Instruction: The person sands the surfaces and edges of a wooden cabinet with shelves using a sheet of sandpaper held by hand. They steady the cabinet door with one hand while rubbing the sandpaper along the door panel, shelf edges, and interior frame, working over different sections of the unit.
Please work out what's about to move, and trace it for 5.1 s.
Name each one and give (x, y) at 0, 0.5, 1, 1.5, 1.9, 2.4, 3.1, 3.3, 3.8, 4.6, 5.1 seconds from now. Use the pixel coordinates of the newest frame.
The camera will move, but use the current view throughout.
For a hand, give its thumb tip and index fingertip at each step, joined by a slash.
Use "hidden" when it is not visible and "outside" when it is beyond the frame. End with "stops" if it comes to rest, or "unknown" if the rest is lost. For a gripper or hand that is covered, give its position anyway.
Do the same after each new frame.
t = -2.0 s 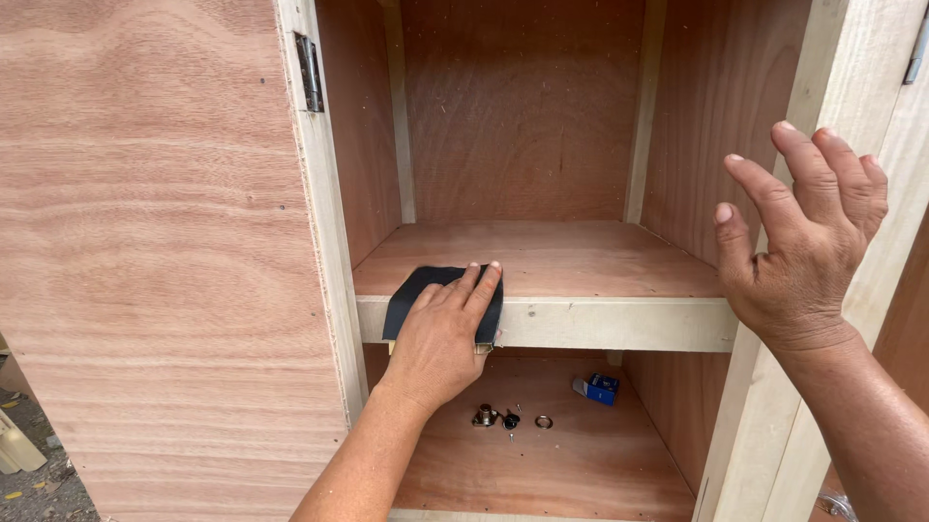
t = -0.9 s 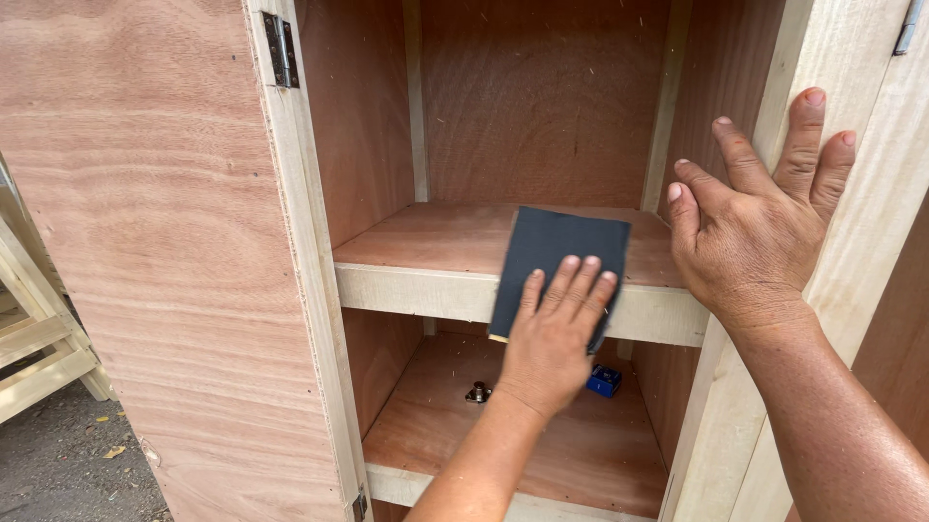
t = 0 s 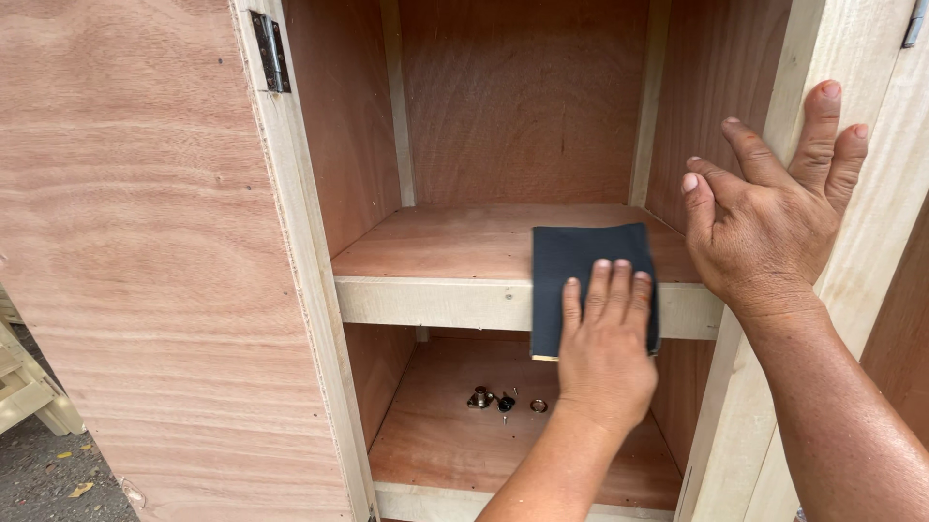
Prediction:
black sandpaper sheet: (595, 290) (560, 286) (469, 279) (407, 291) (384, 308) (388, 306) (453, 310) (367, 309) (397, 309) (450, 319) (457, 336)
left hand: (605, 334)/(614, 273) (582, 328)/(591, 268) (537, 303)/(533, 250) (475, 290)/(448, 258) (438, 302)/(400, 282) (442, 306)/(404, 287) (487, 313)/(443, 296) (415, 302)/(374, 295) (453, 315)/(418, 293) (476, 318)/(438, 318) (458, 329)/(464, 323)
right hand: (692, 177)/(704, 178) (705, 184)/(700, 171) (686, 185)/(681, 182) (684, 191)/(680, 179) (681, 194)/(677, 182) (675, 191)/(678, 186) (678, 191)/(682, 181) (678, 193)/(680, 183) (679, 195)/(678, 184) (673, 189)/(675, 184) (672, 186)/(678, 185)

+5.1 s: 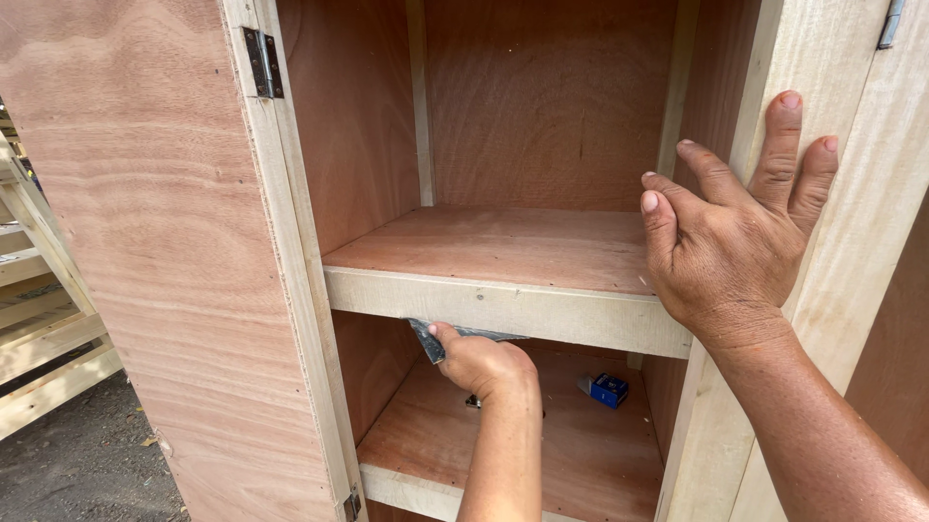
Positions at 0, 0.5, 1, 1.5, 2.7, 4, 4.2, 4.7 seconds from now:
black sandpaper sheet: (443, 335) (431, 332) (368, 329) (371, 281) (610, 350) (470, 280) (603, 301) (614, 304)
left hand: (440, 328)/(454, 323) (440, 329)/(465, 325) (398, 301)/(364, 301) (430, 271)/(395, 238) (630, 386)/(644, 336) (541, 302)/(533, 256) (611, 338)/(637, 279) (619, 344)/(648, 285)
right hand: (650, 197)/(665, 196) (654, 205)/(665, 195) (654, 203)/(667, 197) (650, 201)/(664, 196) (649, 194)/(653, 195) (758, 230)/(846, 162) (760, 234)/(843, 175) (756, 233)/(836, 175)

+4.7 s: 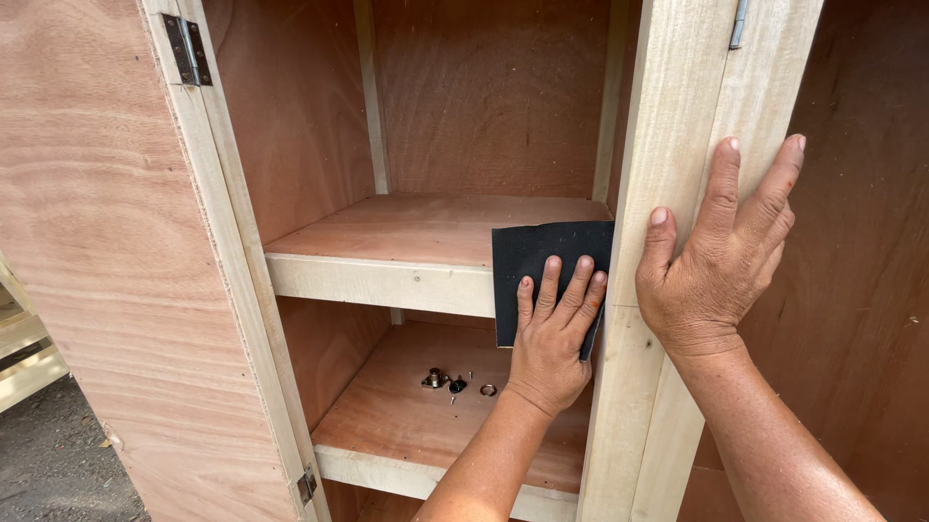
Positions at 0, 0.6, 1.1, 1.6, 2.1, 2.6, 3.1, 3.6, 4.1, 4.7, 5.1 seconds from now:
black sandpaper sheet: (550, 284) (541, 291) (531, 293) (527, 283) (456, 274) (412, 268) (409, 265) (378, 269) (330, 266) (458, 305) (477, 315)
left hand: (556, 322)/(579, 265) (548, 337)/(580, 292) (531, 337)/(565, 287) (541, 316)/(561, 272) (486, 300)/(488, 258) (460, 296)/(454, 253) (463, 291)/(456, 248) (442, 283)/(429, 242) (401, 281)/(381, 246) (512, 339)/(511, 302) (516, 341)/(530, 309)
right hand: (667, 216)/(726, 161) (671, 213)/(727, 163) (668, 212)/(729, 160) (668, 213)/(730, 154) (670, 216)/(728, 161) (685, 225)/(733, 166) (682, 223)/(733, 169) (679, 220)/(730, 165) stops

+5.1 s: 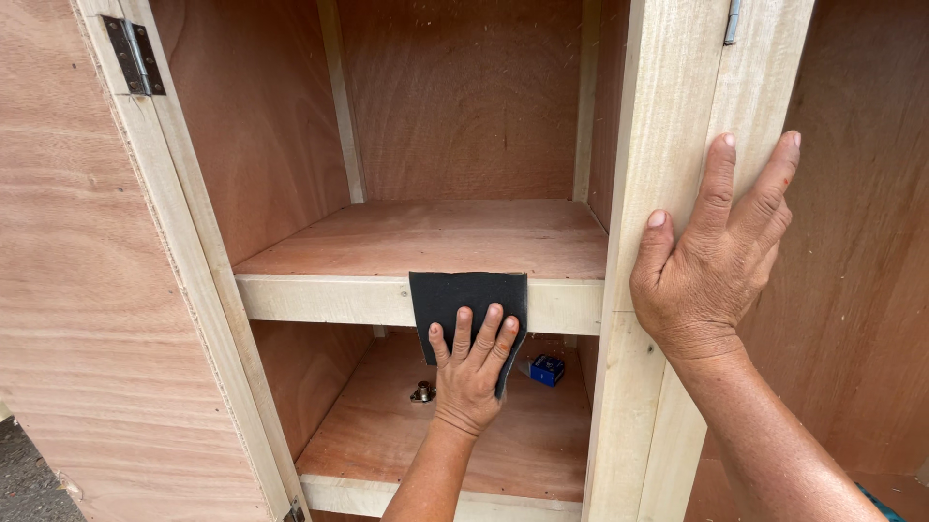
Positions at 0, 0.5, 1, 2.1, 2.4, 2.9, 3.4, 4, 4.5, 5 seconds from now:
black sandpaper sheet: (467, 325) (466, 324) (382, 307) (383, 278) (516, 291) (424, 281) (450, 281) (610, 81) (616, 1) outside
left hand: (509, 349)/(522, 316) (506, 351)/(520, 316) (442, 335)/(436, 297) (456, 301)/(442, 259) (532, 326)/(549, 283) (464, 304)/(449, 265) (497, 304)/(483, 261) (624, 113)/(616, 67) (639, 23)/outside outside
right hand: (670, 214)/(727, 155) (673, 217)/(727, 156) (675, 217)/(726, 161) (666, 215)/(724, 155) (667, 218)/(722, 160) (672, 219)/(724, 163) (699, 216)/(794, 163) (704, 213)/(781, 155) (702, 214)/(776, 156) (694, 219)/(769, 159)

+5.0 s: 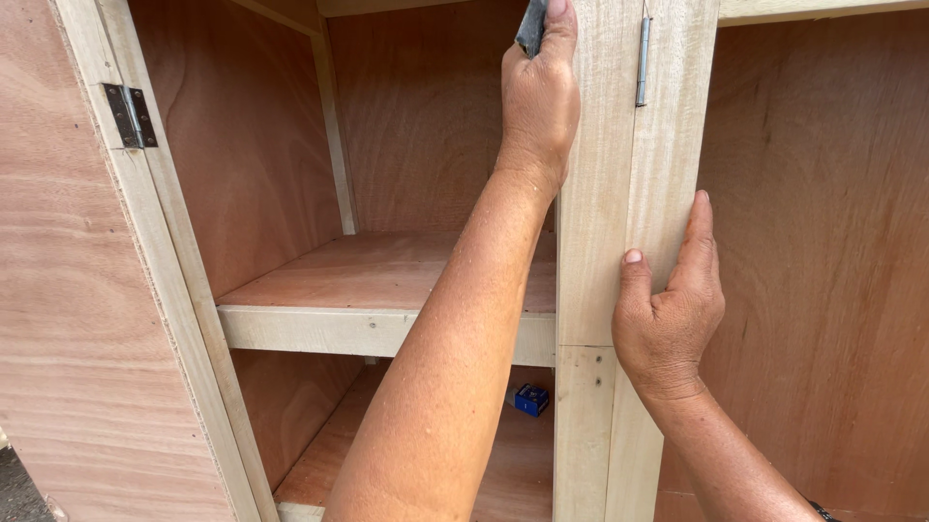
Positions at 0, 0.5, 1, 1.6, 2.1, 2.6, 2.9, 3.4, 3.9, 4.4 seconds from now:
black sandpaper sheet: (533, 20) (511, 11) (553, 46) (569, 140) (550, 136) (539, 32) outside (555, 209) (555, 119) (556, 20)
left hand: (562, 17)/(588, 24) (551, 5)/(585, 17) (591, 61)/(591, 37) (596, 179)/(560, 117) (571, 159)/(552, 105) (567, 13)/(577, 5) outside/(576, 17) (608, 237)/(575, 170) (620, 147)/(616, 62) (621, 66)/(616, 7)
right hand: (641, 256)/(704, 201) (661, 95)/(673, 71) (655, 98)/(671, 68) (653, 100)/(670, 69) (662, 96)/(668, 73) (662, 97)/(666, 75) (662, 98)/(667, 74) (679, 94)/(664, 73) (692, 99)/(666, 79) (691, 99)/(671, 81)

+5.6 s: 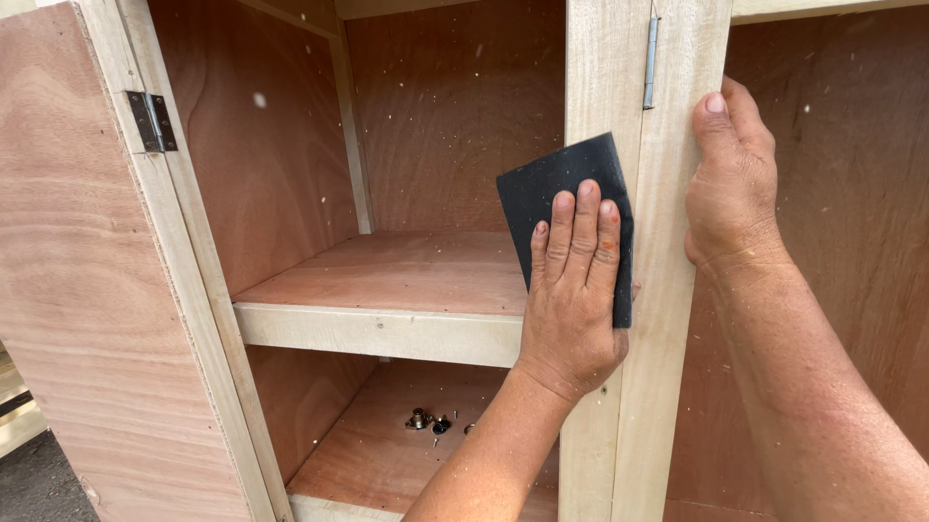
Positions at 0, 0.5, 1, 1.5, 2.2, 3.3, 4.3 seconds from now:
black sandpaper sheet: (569, 232) (581, 210) (560, 191) (556, 145) (547, 174) outside (566, 98)
left hand: (606, 303)/(606, 225) (621, 278)/(594, 205) (575, 229)/(559, 171) (575, 165)/(556, 117) (564, 175)/(563, 130) outside (586, 114)/(569, 56)
right hand: (716, 96)/(697, 77) (717, 96)/(693, 76) (716, 95)/(691, 75) (703, 95)/(689, 75) (693, 96)/(686, 78) (702, 95)/(694, 77) (700, 99)/(686, 79)

